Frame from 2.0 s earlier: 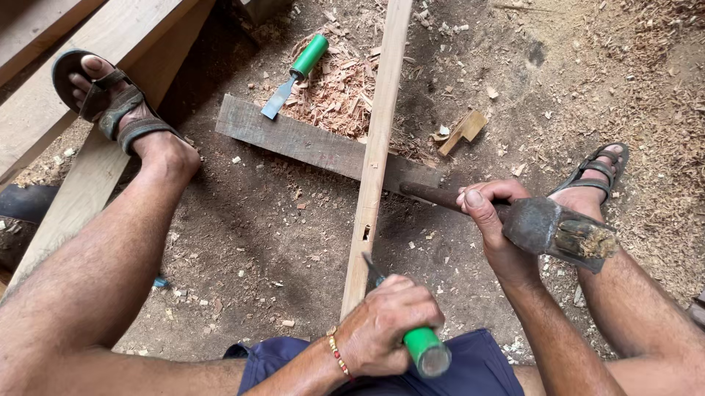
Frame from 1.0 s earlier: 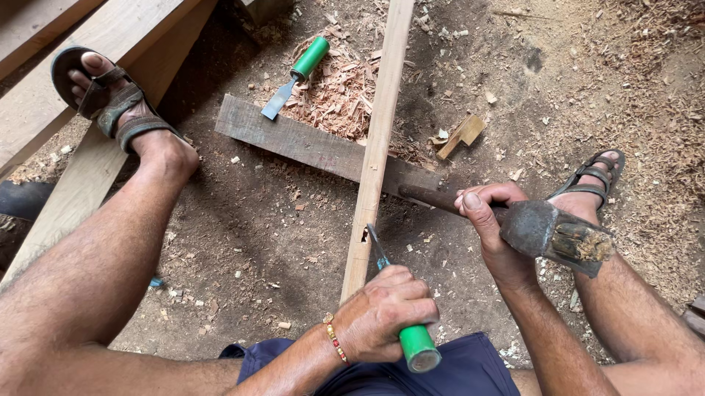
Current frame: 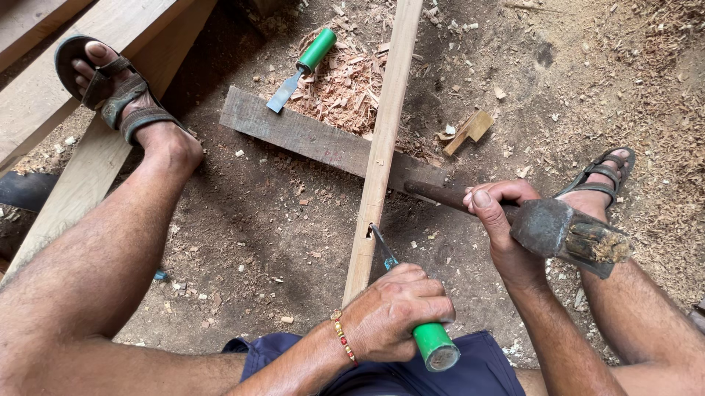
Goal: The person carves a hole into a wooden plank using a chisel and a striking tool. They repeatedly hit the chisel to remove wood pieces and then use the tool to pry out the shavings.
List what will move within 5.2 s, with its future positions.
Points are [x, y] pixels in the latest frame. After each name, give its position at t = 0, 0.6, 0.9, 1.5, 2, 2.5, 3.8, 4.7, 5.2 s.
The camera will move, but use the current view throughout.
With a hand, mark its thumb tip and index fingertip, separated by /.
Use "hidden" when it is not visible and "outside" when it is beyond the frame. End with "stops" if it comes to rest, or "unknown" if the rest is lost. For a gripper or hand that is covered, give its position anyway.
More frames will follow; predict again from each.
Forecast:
narrow chisel with green handle: [411, 301] [408, 295] [406, 292] [406, 292] [404, 287] [404, 283] [396, 280] [405, 274] [402, 267]
adze with metal head and wooden handle: [539, 227] [540, 228] [542, 228] [540, 227] [537, 230] [604, 305] [474, 342] [512, 314] [496, 305]
left hand: [430, 336]/[442, 324] [430, 331]/[438, 317] [430, 329]/[439, 313] [429, 328]/[439, 313] [425, 323]/[436, 311] [426, 323]/[431, 308] [408, 322]/[425, 308] [407, 297]/[423, 288] [410, 288]/[412, 279]
right hand: [478, 196]/[485, 199] [479, 197]/[486, 201] [480, 197]/[488, 201] [479, 196]/[488, 201] [479, 202]/[485, 202] [509, 326]/[522, 319] [485, 332]/[497, 317] [507, 336]/[511, 311] [486, 319]/[492, 304]

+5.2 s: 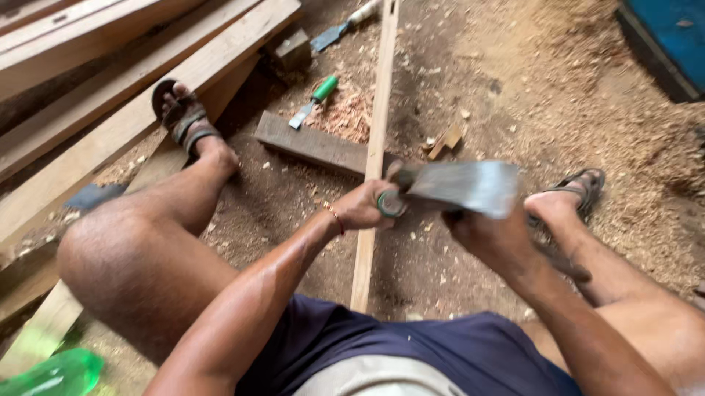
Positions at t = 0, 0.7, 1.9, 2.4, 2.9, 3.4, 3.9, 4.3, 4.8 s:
narrow chisel with green handle: [384, 204] [373, 188] [376, 185] [380, 220] [373, 185] [370, 174] [368, 214] [370, 183] [375, 181]
adze with metal head and wooden handle: [449, 192] [535, 180] [601, 110] [440, 183] [420, 176] [571, 158] [513, 128] [413, 174] [553, 160]
left hand: [394, 222]/[394, 212] [378, 207]/[389, 197] [383, 206]/[391, 194] [388, 230]/[394, 226] [382, 202]/[394, 173] [375, 196]/[386, 184] [373, 232]/[384, 223] [374, 200]/[382, 193] [374, 204]/[384, 194]
right hand: [444, 204]/[447, 195] [460, 187]/[461, 175] [462, 183]/[456, 162] [467, 176]/[467, 164] [427, 185]/[424, 175] [459, 156]/[456, 139] [469, 167]/[470, 157] [419, 192]/[416, 181] [564, 144]/[569, 173]

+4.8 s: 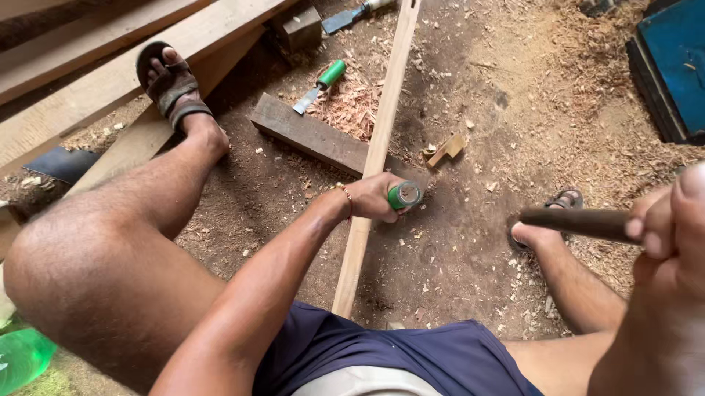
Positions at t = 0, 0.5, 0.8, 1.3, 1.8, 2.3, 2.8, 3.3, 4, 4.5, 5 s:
narrow chisel with green handle: [395, 197] [381, 246] [391, 215] [395, 183] [396, 134] [376, 235] [387, 247] [384, 232] [392, 225] [390, 227] [387, 232]
adze with metal head and wooden handle: [611, 224] [479, 209] [487, 230] [462, 204] [478, 203] [477, 203] [475, 191] [475, 192] [542, 278] [535, 255] [452, 267]
left hand: [391, 220]/[404, 212] [386, 268]/[394, 257] [425, 232]/[405, 220] [410, 166]/[406, 173] [434, 122]/[411, 126] [384, 258]/[397, 233] [398, 275]/[402, 255] [396, 256]/[397, 238] [406, 248]/[407, 229] [405, 246]/[404, 231] [403, 249]/[401, 231]
right hand: [629, 211]/[626, 240] [454, 215]/[459, 202] [444, 213]/[449, 222] [426, 188]/[430, 197] [442, 190]/[444, 202] [436, 190]/[439, 201] [437, 181]/[439, 190] [435, 182]/[438, 192] [514, 277]/[524, 243] [457, 270]/[465, 262] [438, 265]/[454, 246]

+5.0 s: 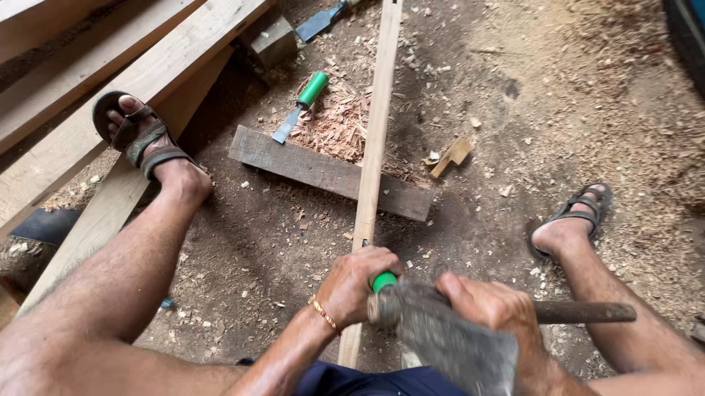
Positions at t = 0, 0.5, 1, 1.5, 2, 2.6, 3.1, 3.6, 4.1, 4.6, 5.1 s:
narrow chisel with green handle: [380, 277] [371, 270] [374, 273] [374, 301] [382, 194] [314, 230] [313, 241] [309, 239] [304, 240] [329, 245] [352, 249]
adze with metal head and wooden handle: [452, 324] [450, 301] [460, 298] [449, 267] [474, 237] [468, 236] [457, 239] [455, 241] [448, 240] [335, 249] [336, 257]
left hand: [400, 294]/[395, 276] [404, 293]/[400, 271] [384, 292]/[382, 283] [384, 312]/[396, 301] [408, 181]/[401, 178] [346, 233]/[326, 217] [330, 249]/[314, 229] [324, 251]/[309, 229] [318, 252]/[302, 231] [346, 257]/[331, 218] [347, 253]/[340, 236]
right hand: [436, 321]/[452, 300] [434, 298]/[443, 276] [440, 300]/[449, 294] [436, 285]/[435, 275] [437, 236]/[438, 235] [428, 234]/[431, 236] [417, 239]/[422, 241] [416, 239]/[421, 241] [436, 226]/[428, 233] [362, 248]/[360, 246] [352, 264]/[357, 251]

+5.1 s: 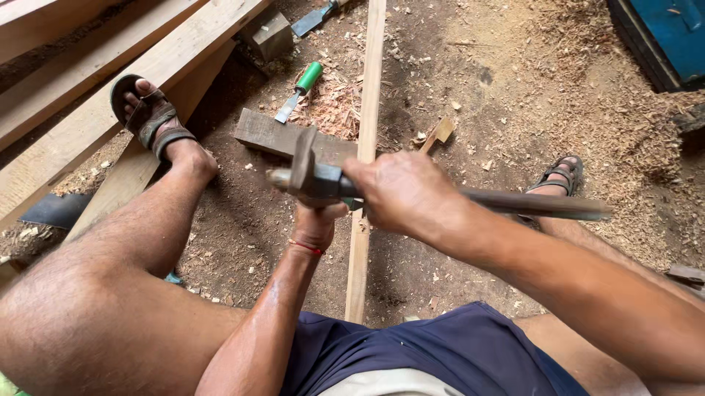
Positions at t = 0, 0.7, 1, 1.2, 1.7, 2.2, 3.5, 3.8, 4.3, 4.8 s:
narrow chisel with green handle: [348, 202] [354, 209] [361, 211] [365, 213] [367, 216] hidden [410, 120] [452, 183] [452, 203] [462, 190]
adze with metal head and wooden handle: [336, 181] [392, 184] [386, 202] [414, 206] [442, 233] [446, 233] [582, 196] [653, 245] [599, 266] [595, 248]
left hand: [344, 206]/[337, 190] [374, 206]/[373, 196] [381, 203]/[376, 195] [384, 212]/[368, 199] [380, 221]/[378, 215] [382, 218]/[385, 205] [437, 122]/[430, 103] [475, 207]/[483, 178] [469, 227]/[481, 197] [482, 216]/[485, 189]
right hand: [350, 188]/[354, 174] [412, 203]/[412, 189] [413, 212]/[412, 208] [433, 210]/[432, 203] [426, 222]/[427, 218] [411, 224]/[417, 218] [518, 178]/[527, 172] [597, 216]/[612, 209] [536, 236]/[545, 231] [531, 226]/[539, 219]

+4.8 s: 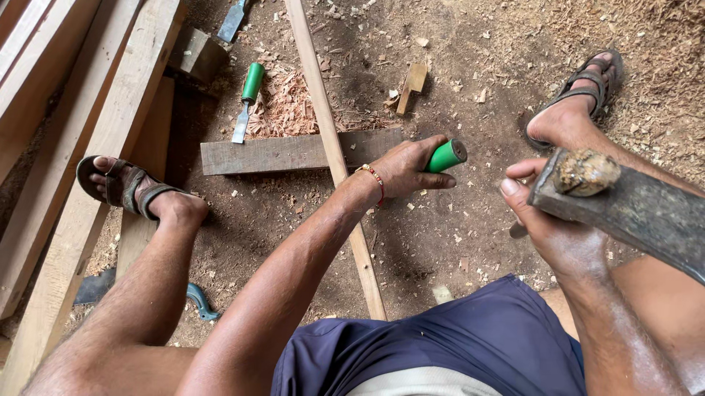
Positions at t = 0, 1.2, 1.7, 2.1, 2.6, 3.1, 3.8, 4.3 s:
narrow chisel with green handle: [427, 163] [386, 199] [371, 211] [356, 221] [357, 218] [360, 213] [366, 204] [273, 212]
adze with metal head and wooden handle: [589, 195] [546, 222] [468, 245] [511, 288] [427, 243] [426, 223] [478, 158] [528, 137]
left hand: [455, 187]/[456, 150] [406, 216]/[408, 185] [391, 227]/[398, 182] [381, 236]/[383, 211] [380, 235]/[386, 199] [388, 228]/[392, 211] [419, 194]/[393, 180] [263, 198]/[255, 210]
right hand: [506, 188]/[515, 176] [472, 192]/[481, 177] [430, 218]/[433, 206] [421, 230]/[424, 220] [407, 224]/[409, 216] [404, 225]/[413, 213] [441, 148]/[444, 147] [483, 119]/[487, 123]

